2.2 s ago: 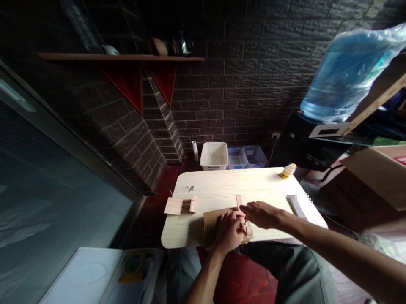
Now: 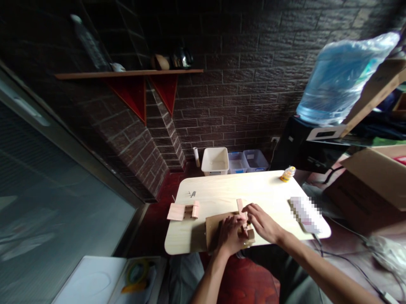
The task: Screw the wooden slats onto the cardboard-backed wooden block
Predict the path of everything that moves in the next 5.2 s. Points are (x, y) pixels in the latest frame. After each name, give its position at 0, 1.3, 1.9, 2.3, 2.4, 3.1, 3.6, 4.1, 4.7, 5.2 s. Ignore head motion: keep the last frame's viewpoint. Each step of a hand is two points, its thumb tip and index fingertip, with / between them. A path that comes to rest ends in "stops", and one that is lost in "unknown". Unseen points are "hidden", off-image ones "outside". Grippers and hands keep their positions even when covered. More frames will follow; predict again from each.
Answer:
right hand: (250, 216)/(246, 218) (257, 225)/(249, 215) (256, 225)/(248, 214) (257, 225)/(249, 214) (256, 223)/(249, 213) (257, 224)/(251, 217) (251, 220)/(251, 221) (250, 220)/(246, 218) (247, 217)/(242, 214) (250, 220)/(243, 212)

